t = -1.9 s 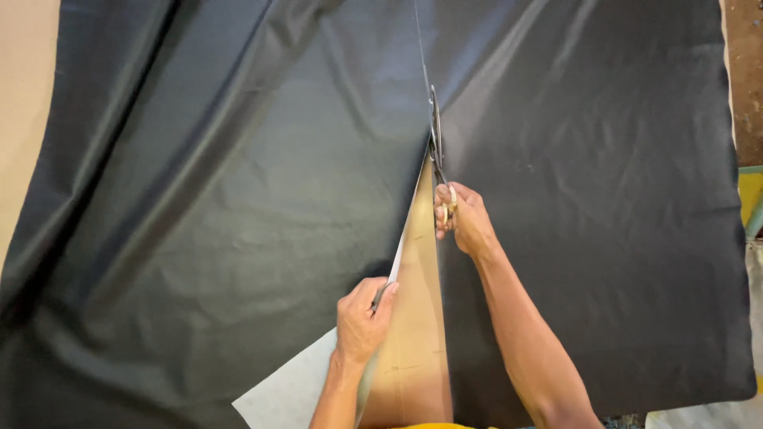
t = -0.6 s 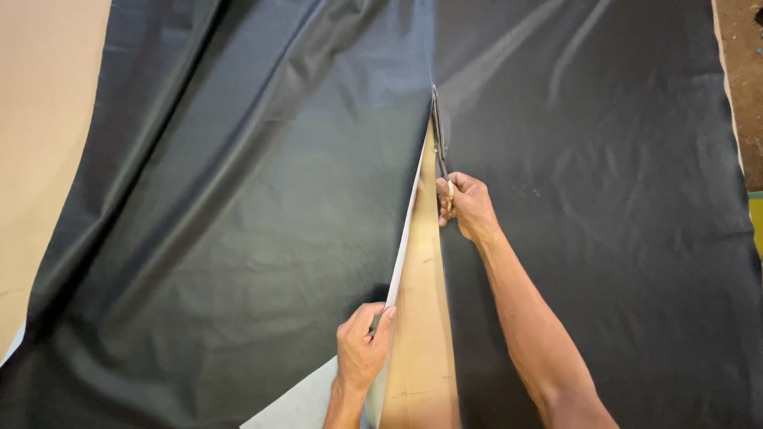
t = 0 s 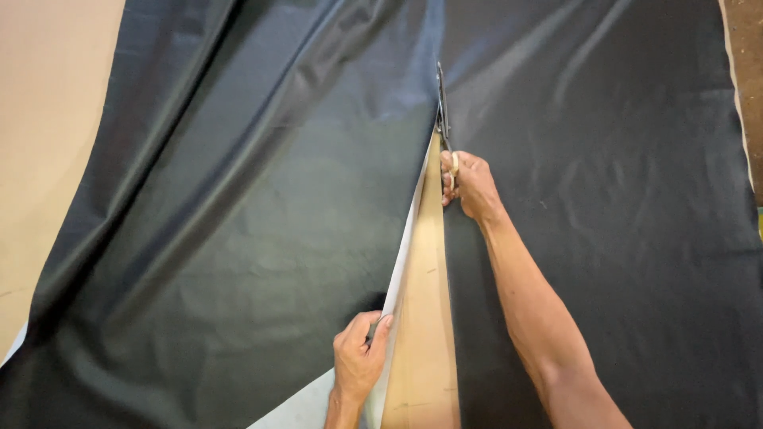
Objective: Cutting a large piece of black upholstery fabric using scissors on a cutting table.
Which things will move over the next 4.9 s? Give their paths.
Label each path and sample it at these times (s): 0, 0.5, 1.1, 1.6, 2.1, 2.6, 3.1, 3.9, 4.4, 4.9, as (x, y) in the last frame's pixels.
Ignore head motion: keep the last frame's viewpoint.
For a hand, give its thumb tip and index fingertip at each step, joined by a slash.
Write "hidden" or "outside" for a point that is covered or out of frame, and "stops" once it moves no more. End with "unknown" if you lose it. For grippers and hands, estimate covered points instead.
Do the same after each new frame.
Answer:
large metal scissors with cream handles: (445, 130) (444, 107) (441, 96) (439, 69) (440, 104) (385, 347) outside (162, 406) outside outside
large black upholstery fabric: (387, 203) (384, 191) (382, 177) (375, 163) (362, 157) (466, 147) (472, 212) (294, 190) (386, 402) outside
left hand: (386, 321)/(385, 322) (378, 321)/(376, 321) (370, 322)/(369, 322) (365, 324)/(365, 324) (334, 326)/(334, 320) (235, 270)/(233, 270) (299, 425)/outside (172, 417)/(176, 408) outside outside
right hand: (443, 159)/(447, 172) (442, 128)/(441, 150) (438, 122)/(439, 138) (435, 90)/(436, 111) (437, 136)/(440, 151) (400, 392)/(395, 400) outside (504, 387)/(505, 393) outside outside

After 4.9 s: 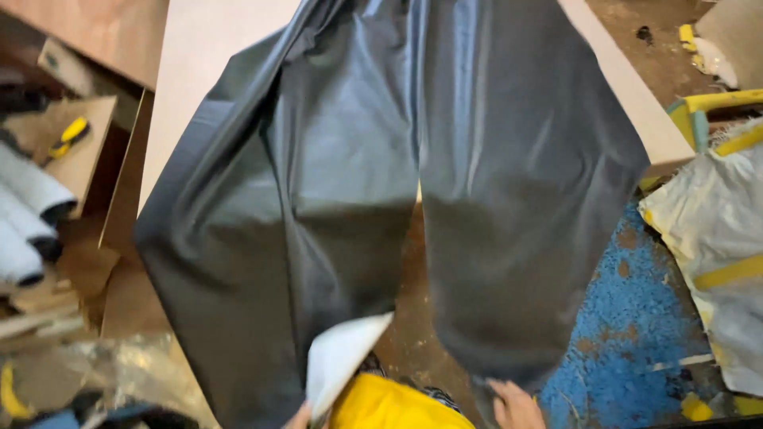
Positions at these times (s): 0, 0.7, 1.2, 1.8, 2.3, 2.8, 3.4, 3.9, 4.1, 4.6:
large metal scissors with cream handles: (216, 202) (231, 144) (222, 110) (149, 211) (392, 242) (442, 227) (528, 279) (502, 273) (501, 276) (490, 281)
large black upholstery fabric: (399, 155) (388, 101) (409, 91) (392, 148) (398, 118) (398, 118) (403, 170) (401, 175) (406, 179) (408, 180)
left hand: (323, 403)/(311, 393) (234, 153)/(233, 150) (231, 106)/(223, 117) (150, 213)/(143, 205) (404, 211)/(405, 225) (448, 197)/(445, 216) (437, 230)/(418, 237) (433, 232)/(429, 242) (439, 228)/(436, 240) (426, 247)/(419, 252)

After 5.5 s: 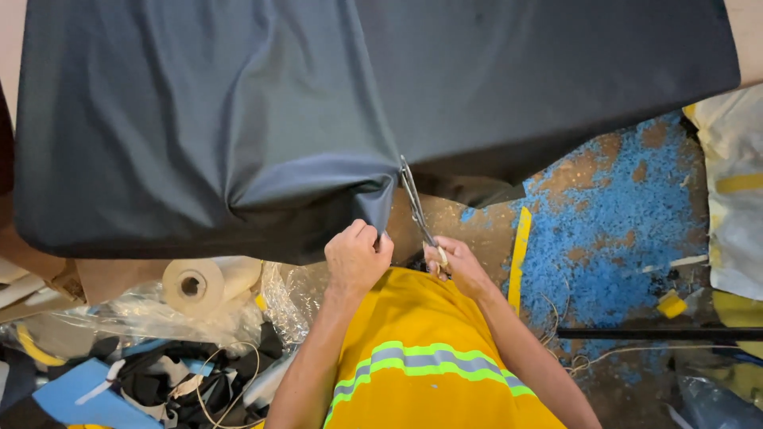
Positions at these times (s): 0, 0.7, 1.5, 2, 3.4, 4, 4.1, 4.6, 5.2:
large metal scissors with cream handles: (420, 217) (408, 194) (405, 189) (405, 188) (395, 132) (388, 105) (388, 104) (382, 86) (370, 66)
large black upholstery fabric: (364, 107) (352, 109) (349, 110) (349, 105) (335, 79) (323, 71) (324, 68) (318, 59) (317, 48)
left hand: (383, 235)/(376, 245) (385, 243)/(379, 243) (384, 245)/(379, 246) (381, 246)/(378, 249) (387, 250)/(383, 256) (387, 253)/(383, 257) (388, 253)/(384, 258) (388, 253)/(382, 258) (393, 250)/(387, 253)
right hand: (424, 250)/(425, 255) (410, 224)/(411, 231) (407, 220)/(412, 229) (407, 219)/(411, 226) (398, 164)/(402, 174) (392, 140)/(397, 150) (391, 138)/(396, 148) (389, 125)/(394, 134) (369, 101)/(389, 116)

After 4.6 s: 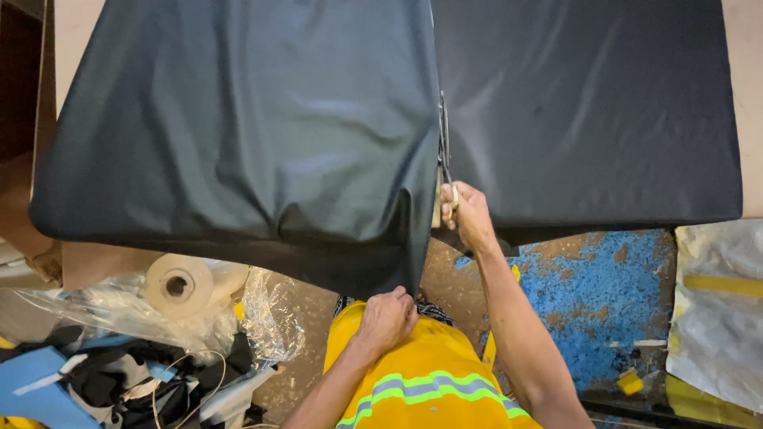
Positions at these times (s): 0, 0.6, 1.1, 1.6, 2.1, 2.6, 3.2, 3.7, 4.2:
large metal scissors with cream handles: (445, 156) (445, 141) (442, 112) (439, 111) (439, 102) (437, 92) (435, 63) (436, 22) (438, 20)
large black upholstery fabric: (399, 125) (400, 115) (400, 103) (396, 81) (396, 50) (404, 53) (402, 53) (403, 53) (406, 45)
left hand: (418, 311)/(409, 315) (422, 309)/(413, 309) (420, 307)/(411, 309) (423, 250)/(401, 253) (429, 178)/(446, 149) (430, 175)/(448, 146) (428, 174)/(448, 143) (428, 179)/(446, 153) (440, 161)/(451, 138)
right hand: (443, 191)/(446, 201) (436, 171)/(452, 189) (438, 142)/(445, 159) (439, 136)/(442, 157) (436, 133)/(439, 143) (433, 124)/(435, 131) (431, 96)/(432, 104) (438, 62)/(445, 64) (439, 50)/(449, 62)

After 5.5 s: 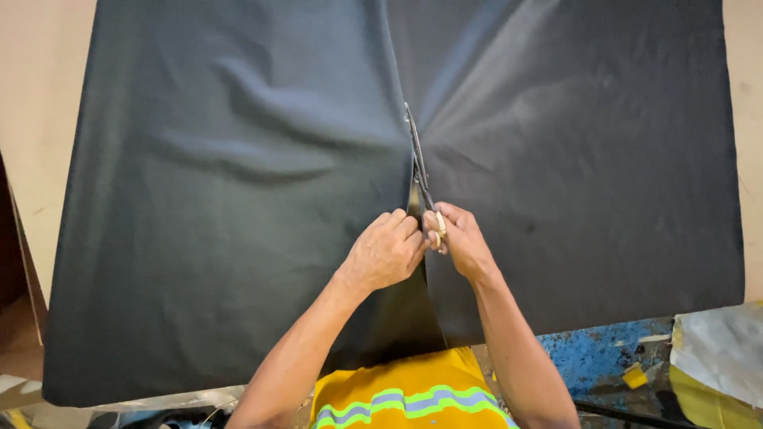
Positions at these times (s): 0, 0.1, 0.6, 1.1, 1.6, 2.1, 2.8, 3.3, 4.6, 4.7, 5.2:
large metal scissors with cream handles: (422, 179) (421, 177) (419, 176) (418, 144) (413, 140) (409, 108) (405, 77) (403, 65) (242, 354) (240, 342) (223, 410)
large black upholstery fabric: (393, 179) (392, 177) (389, 169) (390, 163) (374, 156) (375, 149) (377, 140) (379, 132) (422, 146) (420, 150) (444, 167)
left hand: (430, 242)/(413, 244) (429, 241)/(412, 244) (427, 241)/(413, 244) (427, 242)/(413, 246) (423, 242)/(409, 247) (423, 242)/(408, 249) (422, 241)/(407, 250) (425, 239)/(408, 248) (256, 337)/(272, 365) (254, 334)/(262, 353) (241, 397)/(246, 406)
right hand: (424, 213)/(427, 224) (422, 211)/(425, 222) (418, 214)/(423, 225) (419, 179)/(425, 193) (412, 175)/(420, 189) (410, 138)/(414, 155) (406, 108)/(410, 127) (399, 103)/(418, 123) (693, 249)/(738, 246) (707, 239)/(757, 242) (710, 295)/(711, 296)

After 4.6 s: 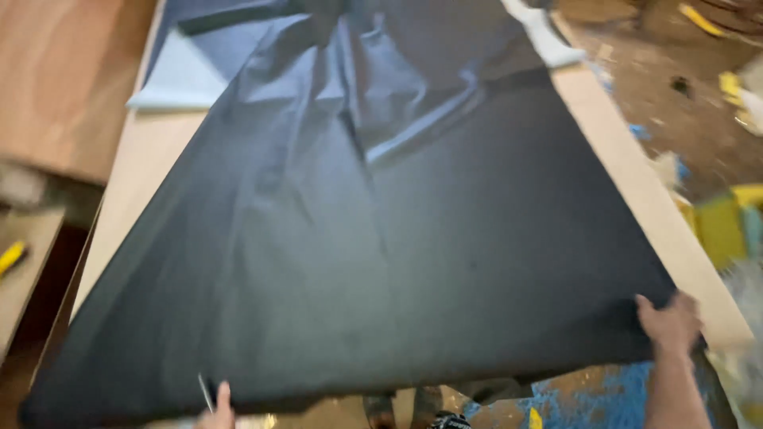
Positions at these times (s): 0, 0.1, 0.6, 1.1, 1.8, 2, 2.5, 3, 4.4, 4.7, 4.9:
large metal scissors with cream handles: (209, 399) (210, 387) outside outside (368, 406) (374, 399) outside outside hidden (418, 363) (399, 354)
large black upholstery fabric: (381, 203) (381, 206) (395, 212) (403, 266) (413, 251) (417, 250) (418, 292) (424, 324) (378, 215) (367, 221) (325, 221)
left hand: (227, 380)/(234, 424) (226, 377)/(228, 409) outside outside (407, 389)/(382, 382) (399, 381)/(393, 381) outside outside (238, 199)/(234, 203) (229, 200)/(234, 213) (104, 224)/(108, 240)
right hand: (639, 295)/(683, 291) (646, 283)/(697, 286) (687, 350)/(697, 358) outside (456, 383)/(471, 380) (472, 384)/(476, 384) outside outside unknown

